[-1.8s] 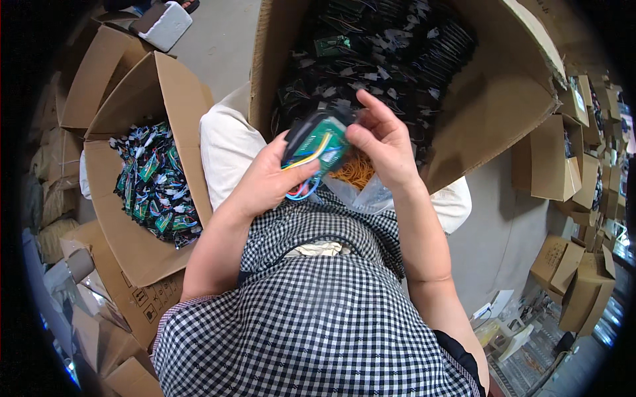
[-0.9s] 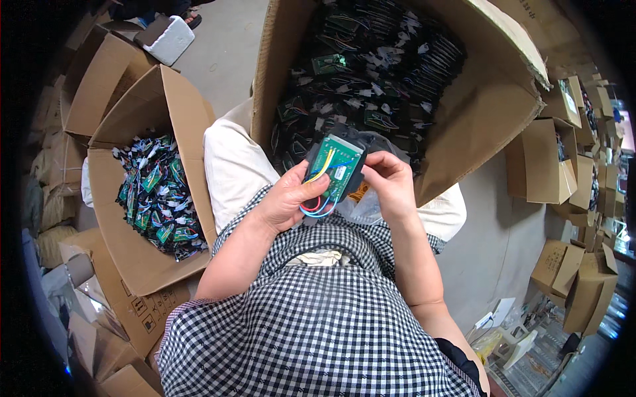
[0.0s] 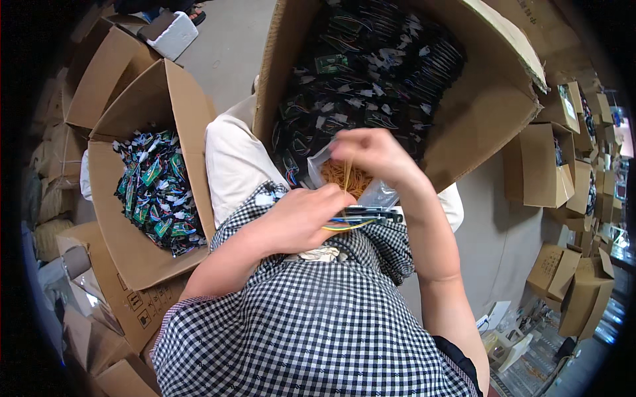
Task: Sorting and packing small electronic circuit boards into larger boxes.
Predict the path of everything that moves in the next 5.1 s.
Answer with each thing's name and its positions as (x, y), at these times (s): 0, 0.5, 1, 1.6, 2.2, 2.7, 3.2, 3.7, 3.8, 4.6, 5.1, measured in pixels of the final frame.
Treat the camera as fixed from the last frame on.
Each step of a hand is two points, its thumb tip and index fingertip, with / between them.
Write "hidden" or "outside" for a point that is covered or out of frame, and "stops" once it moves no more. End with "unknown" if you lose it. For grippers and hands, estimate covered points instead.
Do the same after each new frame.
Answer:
green circuit board modules with wires: (358, 215) (274, 180) hidden hidden hidden hidden hidden hidden hidden hidden hidden
black LCD display module: hidden hidden hidden (311, 110) (281, 138) hidden hidden hidden hidden hidden hidden
green circuit board modules with wires: hidden hidden hidden hidden (388, 149) (339, 165) (313, 152) (284, 142) (283, 142) (315, 153) (323, 167)
left hand: (336, 220)/(340, 198) (259, 194)/(257, 180) (175, 181)/(182, 172) (282, 98)/(318, 98) (280, 150)/(297, 113) (342, 187)/(342, 146) (310, 170)/(307, 152) (278, 154)/(281, 146) (277, 153)/(282, 149) (311, 168)/(313, 152) (320, 174)/(323, 163)
right hand: (337, 163)/(338, 149) (344, 155)/(336, 133) (371, 47)/(386, 29) (348, 142)/(344, 131) (380, 173)/(402, 134) (349, 167)/(362, 125) (349, 154)/(351, 136) (345, 177)/(345, 174) (346, 176)/(346, 173) (350, 175)/(353, 165) (350, 184)/(350, 174)

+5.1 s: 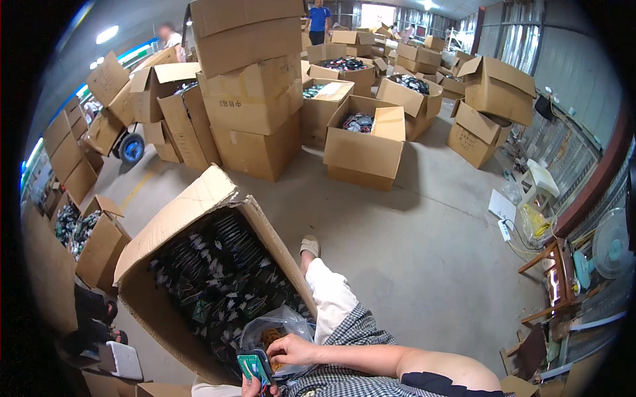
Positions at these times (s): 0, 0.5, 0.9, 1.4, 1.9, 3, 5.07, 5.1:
green circuit board modules with wires: (254, 368) (229, 363) (265, 361) (266, 377) hidden hidden hidden hidden
green circuit board modules with wires: hidden hidden hidden hidden hidden (184, 339) (217, 389) (219, 389)
left hand: (255, 373)/(254, 365) (230, 373)/(243, 365) (287, 373)/(282, 357) (265, 383)/(259, 376) outside (205, 369)/(206, 345) (215, 395)/(226, 390) (216, 395)/(227, 390)
right hand: (274, 360)/(269, 355) (307, 365)/(288, 367) (263, 360)/(251, 344) (277, 375)/(253, 360) (280, 320)/(277, 317) (207, 332)/(207, 336) (285, 345)/(285, 340) (284, 343)/(284, 340)

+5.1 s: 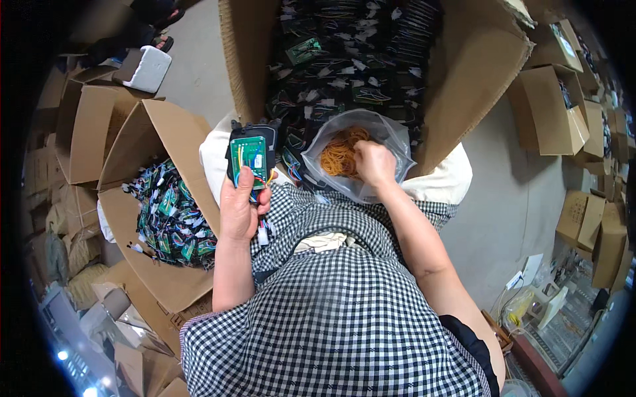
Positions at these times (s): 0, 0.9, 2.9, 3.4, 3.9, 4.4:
green circuit board modules with wires: (250, 158) (345, 159) hidden hidden hidden hidden
green circuit board modules with wires: hidden hidden hidden (325, 32) (360, 99) hidden
left hand: (243, 165)/(259, 163) (331, 169)/(336, 166) (166, 221)/(168, 220) (215, 166)/(209, 151) (310, 101)/(321, 98) (256, 88)/(230, 77)
right hand: (358, 155)/(361, 152) (359, 162)/(358, 150) (335, 66)/(336, 46) (333, 49)/(334, 35) (359, 118)/(371, 97) (442, 104)/(461, 92)

